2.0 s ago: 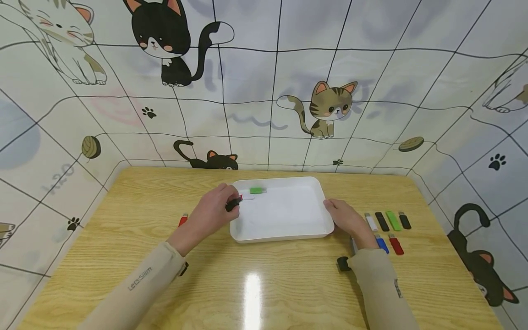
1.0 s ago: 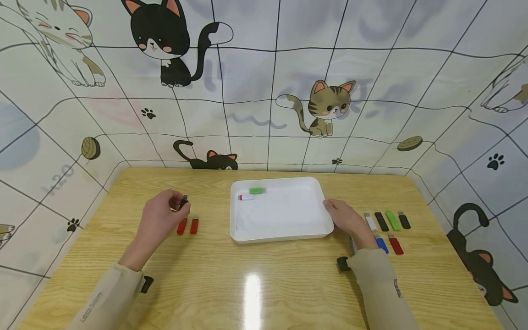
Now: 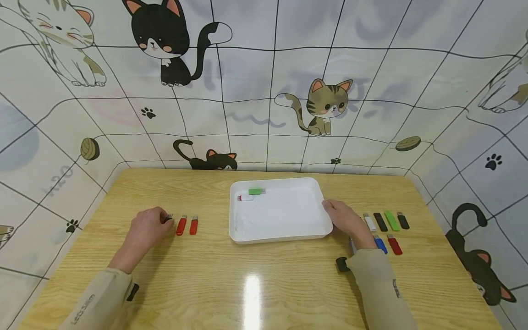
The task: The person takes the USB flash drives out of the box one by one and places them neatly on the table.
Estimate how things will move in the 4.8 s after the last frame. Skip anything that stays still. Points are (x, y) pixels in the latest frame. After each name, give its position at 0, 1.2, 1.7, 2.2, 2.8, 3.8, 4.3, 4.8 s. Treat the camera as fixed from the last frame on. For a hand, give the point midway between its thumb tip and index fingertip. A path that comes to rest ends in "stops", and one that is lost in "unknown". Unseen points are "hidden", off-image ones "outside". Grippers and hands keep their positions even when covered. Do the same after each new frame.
left hand: (171, 222) (172, 219) (199, 199) (243, 194) (255, 202) (259, 207) (256, 203) (255, 203)

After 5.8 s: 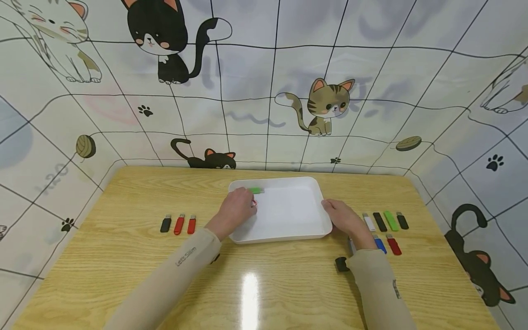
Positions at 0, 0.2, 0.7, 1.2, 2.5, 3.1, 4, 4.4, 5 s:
white and red USB flash drive: (252, 204) (252, 203) (248, 204) (239, 204) (173, 210) (155, 215) (155, 222) stops
left hand: (255, 207) (255, 206) (253, 206) (243, 205) (177, 210) (160, 218) (159, 218) (173, 200) (249, 200)

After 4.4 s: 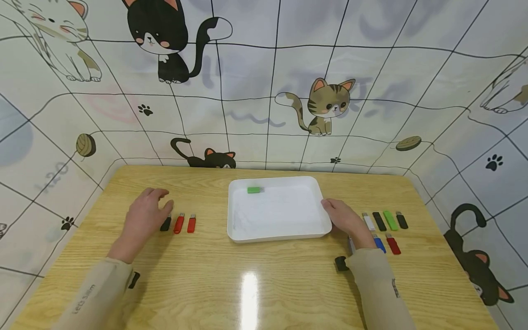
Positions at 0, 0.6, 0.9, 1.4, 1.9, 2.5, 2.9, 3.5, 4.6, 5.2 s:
green USB flash drive: (255, 190) (255, 190) (255, 190) (260, 191) (259, 200) (260, 202) (258, 203) (256, 199) (211, 200) (203, 210)
left hand: (173, 199) (249, 199) (260, 202) (263, 202) (264, 201) (263, 202) (262, 205) (261, 202) (217, 200) (208, 211)

